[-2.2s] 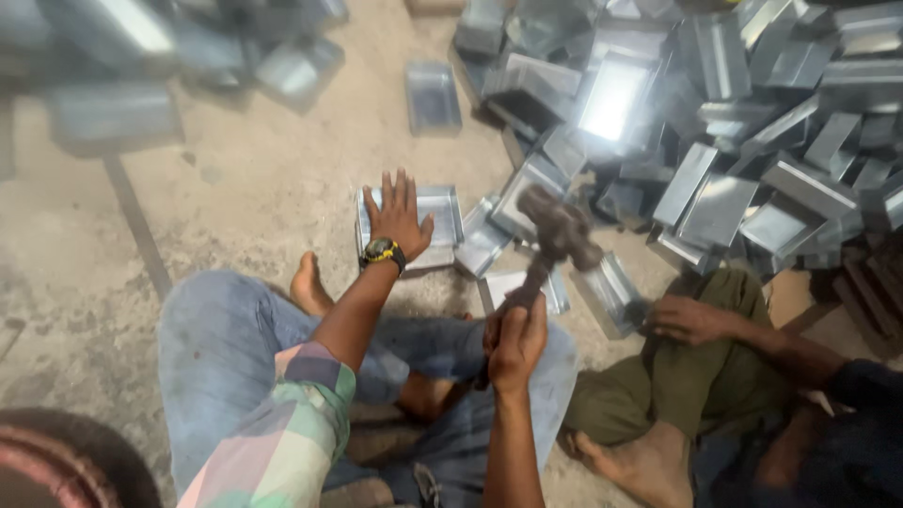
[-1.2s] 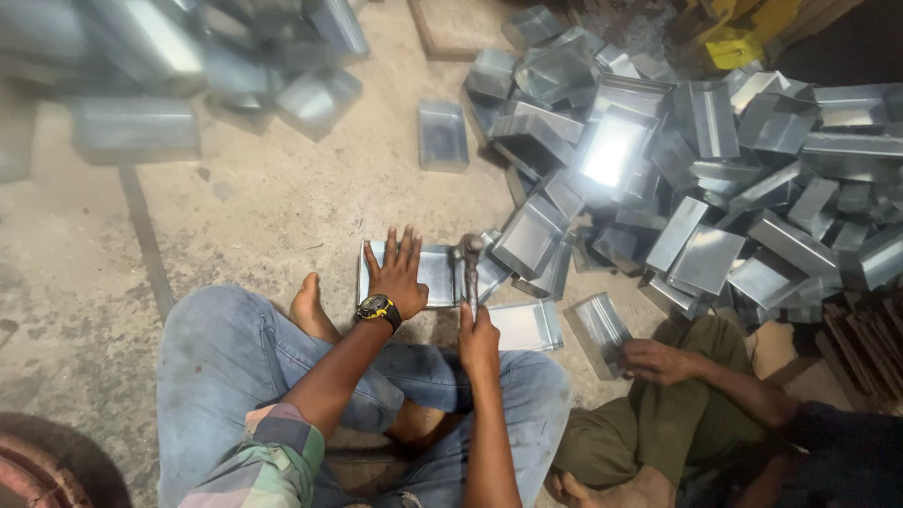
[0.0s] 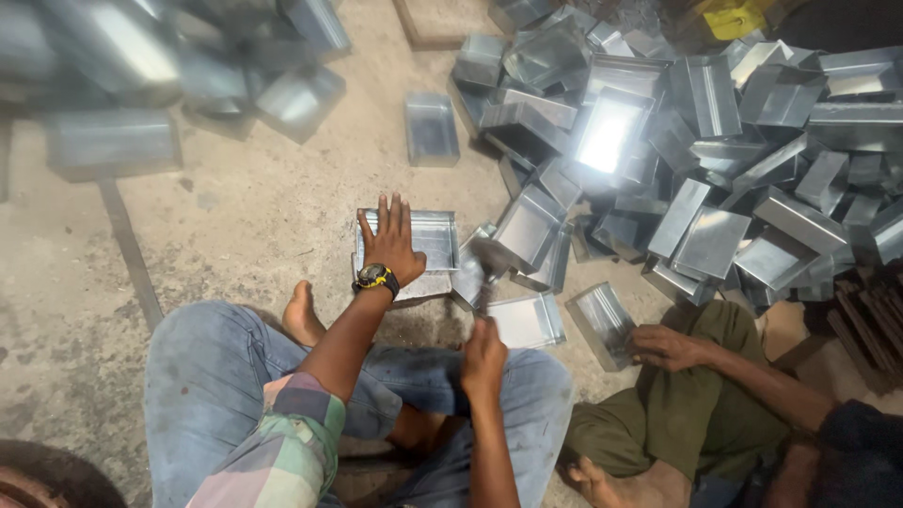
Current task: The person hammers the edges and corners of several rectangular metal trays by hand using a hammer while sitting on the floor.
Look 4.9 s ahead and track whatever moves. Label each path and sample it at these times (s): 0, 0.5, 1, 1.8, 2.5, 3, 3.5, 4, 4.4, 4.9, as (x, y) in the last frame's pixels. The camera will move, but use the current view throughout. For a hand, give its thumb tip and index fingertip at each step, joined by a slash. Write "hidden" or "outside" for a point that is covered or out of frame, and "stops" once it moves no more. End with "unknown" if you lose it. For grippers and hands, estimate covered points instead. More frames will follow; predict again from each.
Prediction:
ball-peen hammer: (484, 294) (544, 321) (516, 299) (488, 290) (530, 291) (484, 298) (586, 365) (544, 317) (501, 300) (440, 313)
rectangular sheet-metal tray: (408, 241) (405, 280) (406, 279) (411, 265) (400, 266) (397, 270) (409, 278) (417, 278) (428, 260) (427, 261)
left hand: (416, 257)/(400, 202) (415, 296)/(400, 240) (416, 297)/(399, 241) (407, 240)/(410, 237) (406, 270)/(409, 254) (405, 270)/(407, 252) (356, 284)/(339, 254) (362, 282)/(356, 253) (376, 283)/(361, 257) (376, 285)/(361, 263)
right hand: (486, 323)/(475, 335) (523, 348)/(498, 345) (503, 338)/(488, 347) (491, 323)/(477, 338) (525, 316)/(508, 327) (490, 332)/(486, 350) (558, 393)/(532, 357) (522, 347)/(502, 353) (483, 338)/(470, 347) (425, 344)/(423, 341)

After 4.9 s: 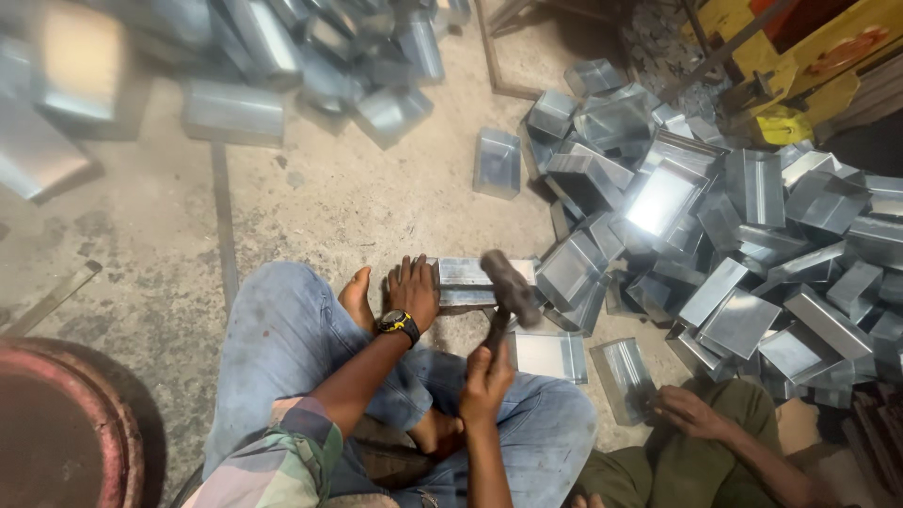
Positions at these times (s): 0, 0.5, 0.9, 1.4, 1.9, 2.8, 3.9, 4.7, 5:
ball-peen hammer: (501, 322) (589, 340) (539, 304) (593, 335) (659, 368) (549, 335) (615, 353) (542, 345) (538, 350)
rectangular sheet-metal tray: (485, 279) (473, 275) (474, 273) (487, 268) (458, 275) (457, 277) (467, 282) (488, 274) (462, 274)
left hand: (435, 290)/(427, 267) (465, 263)/(474, 246) (480, 258)/(484, 250) (446, 269)/(453, 251) (455, 268)/(459, 262) (453, 272)/(458, 257) (467, 262)/(471, 252) (458, 264)/(461, 229) (433, 263)/(427, 270)
right hand: (483, 345)/(478, 344) (562, 363)/(543, 366) (526, 332)/(522, 347) (573, 368)/(558, 377) (603, 358)/(591, 345) (544, 363)/(522, 371) (586, 386)/(566, 385) (536, 368)/(523, 389) (534, 363)/(516, 391)

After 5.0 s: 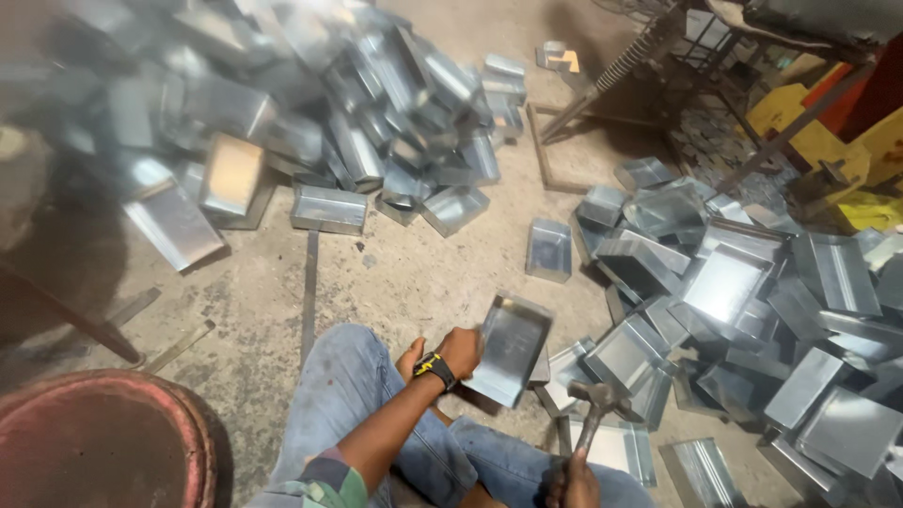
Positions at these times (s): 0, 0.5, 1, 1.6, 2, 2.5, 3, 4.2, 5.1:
ball-peen hammer: (587, 432) (585, 430) (578, 438) (582, 439) (634, 448) (633, 452) (616, 445) (579, 405) (585, 381)
rectangular sheet-metal tray: (506, 350) (343, 70) hidden hidden hidden hidden hidden hidden hidden
rectangular sheet-metal tray: (626, 356) (626, 356) (626, 356) (626, 356) (626, 356) (579, 334) (507, 356) (522, 348) (511, 358)
left hand: (479, 339)/(475, 346) (368, 113)/(355, 120) (487, 336)/(472, 333) (482, 334)/(473, 331) (581, 374)/(589, 350) (585, 376)/(592, 371) (551, 362)/(537, 345) (526, 359)/(524, 314) (517, 371)/(507, 332)
right hand: (584, 447)/(565, 477) (584, 450)/(562, 472) (575, 453)/(560, 476) (574, 456)/(557, 463) (612, 478)/(592, 486) (610, 478)/(591, 487) (597, 468)/(578, 477) (570, 434)/(581, 427) (571, 412)/(581, 405)

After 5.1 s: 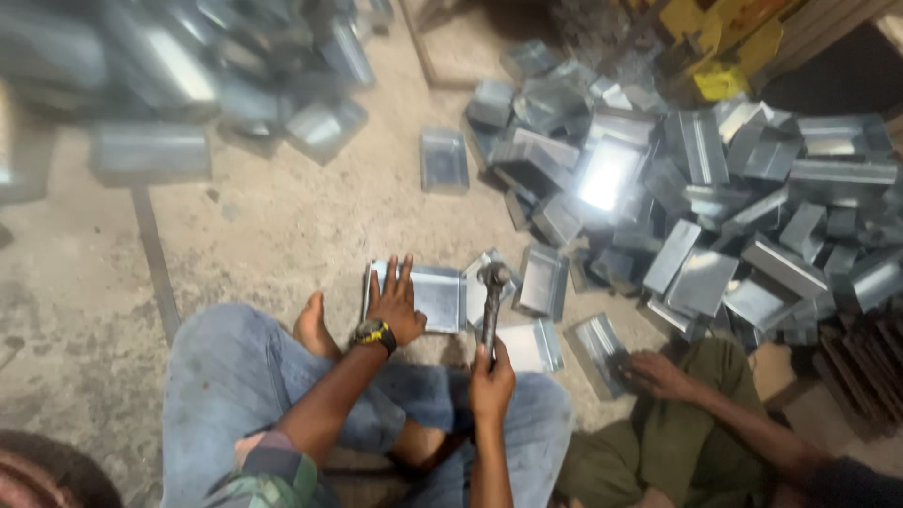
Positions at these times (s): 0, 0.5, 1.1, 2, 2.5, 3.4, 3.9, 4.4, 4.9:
ball-peen hammer: (491, 313) (506, 332) (507, 337) (503, 323) (502, 330) (502, 329) (543, 337) (503, 319) (489, 330)
rectangular sheet-metal tray: (415, 298) (419, 315) (424, 303) (423, 276) (424, 279) (414, 310) (425, 298) stops
left hand: (422, 317)/(405, 276) (408, 270)/(407, 253) (403, 306)/(384, 270) (437, 294)/(417, 243) (440, 297)/(419, 244) (414, 296)/(417, 278) (427, 302)/(428, 281) stops
right hand: (481, 347)/(490, 336) (495, 361)/(498, 353) (497, 361)/(497, 355) (496, 362)/(503, 345) (491, 359)/(491, 354) (494, 362)/(503, 353) (526, 372)/(518, 361) (506, 344)/(506, 351) (503, 359)/(491, 366)

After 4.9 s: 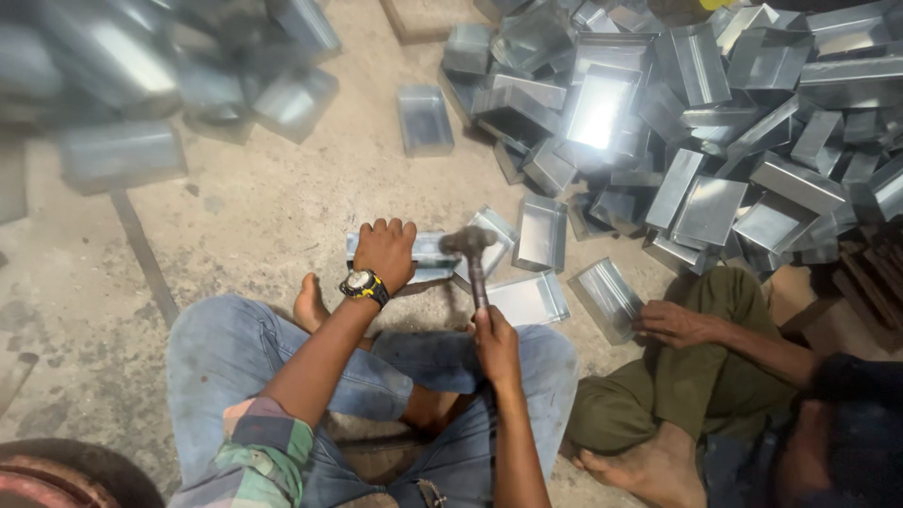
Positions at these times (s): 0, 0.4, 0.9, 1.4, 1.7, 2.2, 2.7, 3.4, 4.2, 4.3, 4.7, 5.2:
ball-peen hammer: (477, 281) (619, 331) (521, 284) (432, 281) (401, 273) (469, 240) (423, 253) (446, 278) (479, 289) (509, 281) (471, 272) (491, 282)
rectangular sheet-metal tray: (404, 255) (404, 259) (418, 259) (418, 254) (421, 249) (425, 250) (429, 250) (427, 247) (412, 244) (392, 249) (395, 252) (405, 248)
left hand: (410, 258)/(406, 241) (366, 267)/(344, 237) (364, 273)/(353, 244) (370, 273)/(352, 245) (374, 276)/(352, 245) (379, 277)/(360, 249) (370, 276)/(361, 251) (379, 275)/(364, 247) (371, 247)/(367, 221) (377, 236)/(380, 222) (386, 234)/(386, 226) (367, 254)/(352, 221)
right hand: (493, 308)/(482, 316) (586, 365)/(563, 344) (506, 317)/(493, 321) (436, 312)/(440, 314) (409, 310)/(416, 313) (434, 278)/(432, 278) (417, 302)/(426, 275) (439, 331)/(447, 308) (473, 343)/(490, 307) (500, 340)/(523, 298) (477, 308)/(490, 273) (489, 327)/(502, 293)

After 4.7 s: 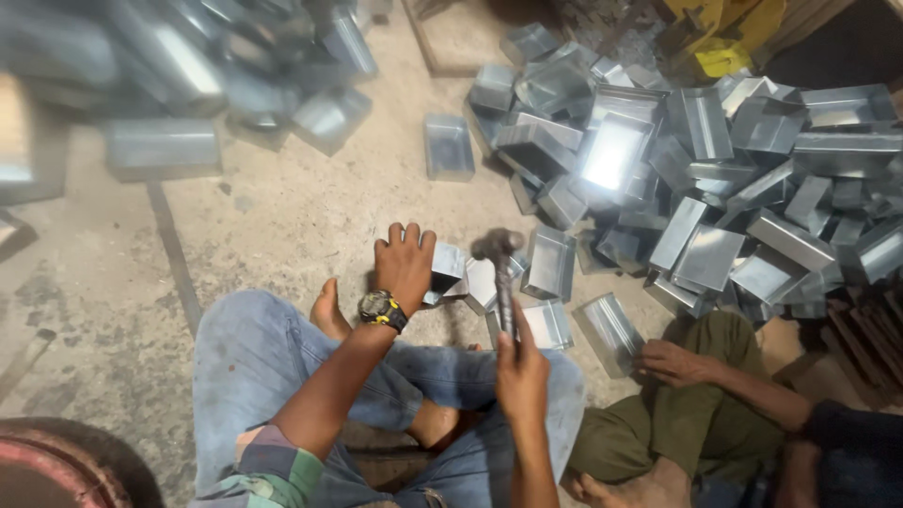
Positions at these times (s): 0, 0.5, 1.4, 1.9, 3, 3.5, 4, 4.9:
ball-peen hammer: (505, 294) (519, 306) (486, 308) (586, 324) (532, 294) (525, 322) (546, 322) (518, 309)
rectangular sheet-metal tray: (430, 268) (437, 265) (412, 275) (453, 268) (416, 268) (415, 275) (450, 272) (417, 300)
left hand: (424, 250)/(425, 242) (400, 267)/(391, 235) (411, 265)/(415, 257) (420, 276)/(419, 252) (422, 263)/(424, 256) (369, 270)/(363, 250) (400, 292)/(391, 271) (371, 251)/(342, 229)
right hand: (507, 329)/(523, 297) (513, 349)/(528, 318) (486, 341)/(500, 313) (565, 374)/(591, 329) (516, 339)/(535, 310) (519, 360)/(535, 327) (502, 363)/(538, 325) (509, 349)/(527, 325)

